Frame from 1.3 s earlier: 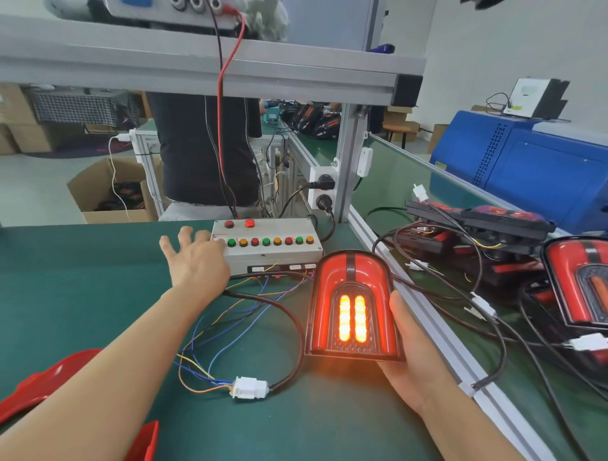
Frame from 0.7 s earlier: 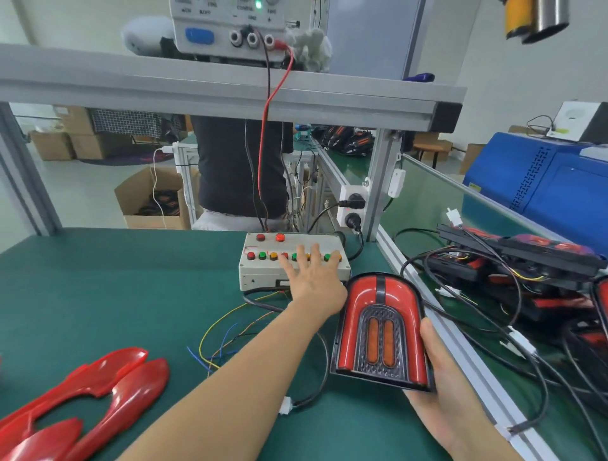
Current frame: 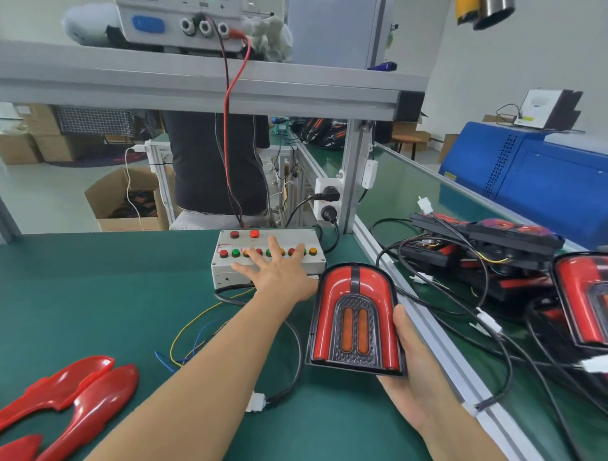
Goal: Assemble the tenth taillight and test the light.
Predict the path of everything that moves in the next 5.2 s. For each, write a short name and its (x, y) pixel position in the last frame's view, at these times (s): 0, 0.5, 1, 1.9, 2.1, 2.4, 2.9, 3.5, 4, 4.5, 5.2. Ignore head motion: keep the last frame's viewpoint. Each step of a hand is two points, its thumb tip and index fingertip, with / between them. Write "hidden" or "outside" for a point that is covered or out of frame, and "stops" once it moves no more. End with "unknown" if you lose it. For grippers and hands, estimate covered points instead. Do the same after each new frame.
left hand: (310, 278)/(299, 242) (295, 282)/(301, 245) (296, 279)/(301, 244) (295, 281)/(301, 246) (295, 281)/(301, 245) (291, 279)/(301, 244) (295, 276)/(300, 243) (288, 263)/(302, 239) stops
right hand: (391, 307)/(358, 305) (393, 305)/(362, 300) (399, 306)/(363, 302) (398, 306)/(365, 300) (399, 306)/(365, 300) (398, 305)/(364, 301) (400, 305)/(365, 301) (401, 305)/(367, 301) stops

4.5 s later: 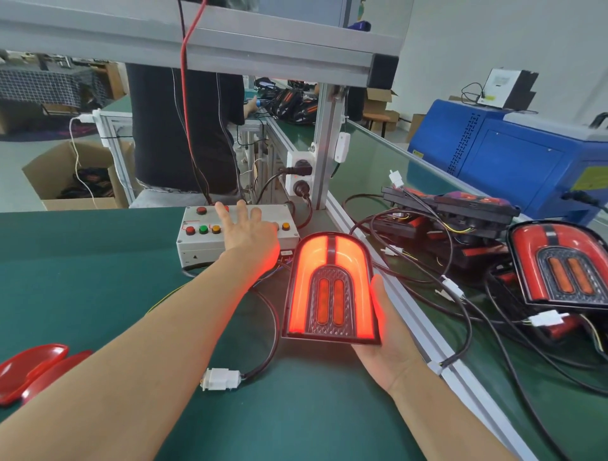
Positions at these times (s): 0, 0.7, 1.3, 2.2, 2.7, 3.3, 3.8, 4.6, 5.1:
red and black taillight: (331, 289) (329, 291) (327, 295) (332, 296) (342, 298) stops
white test connector with coloured wires: (212, 379) (212, 379) (212, 379) (212, 379) (213, 379) (209, 368) (204, 368) (195, 371) hidden
white taillight plug on black cable: (233, 379) (233, 379) (233, 379) (233, 379) (229, 376) (223, 366) (220, 367) (339, 294) (409, 331)
left hand: (257, 237)/(274, 219) (259, 238)/(274, 220) (260, 234)/(274, 219) (207, 395)/(226, 359) (214, 399)/(231, 370) (201, 377)/(206, 377) (205, 368)/(195, 378) (195, 373)/(211, 351) (333, 272)/(326, 287)
right hand: (376, 276)/(339, 272) (377, 276)/(337, 274) (364, 280)/(345, 283) (357, 282)/(343, 289) (224, 406)/(225, 389) (215, 380)/(235, 376) (216, 369)/(233, 376) (312, 297)/(314, 301) (385, 327)/(382, 331)

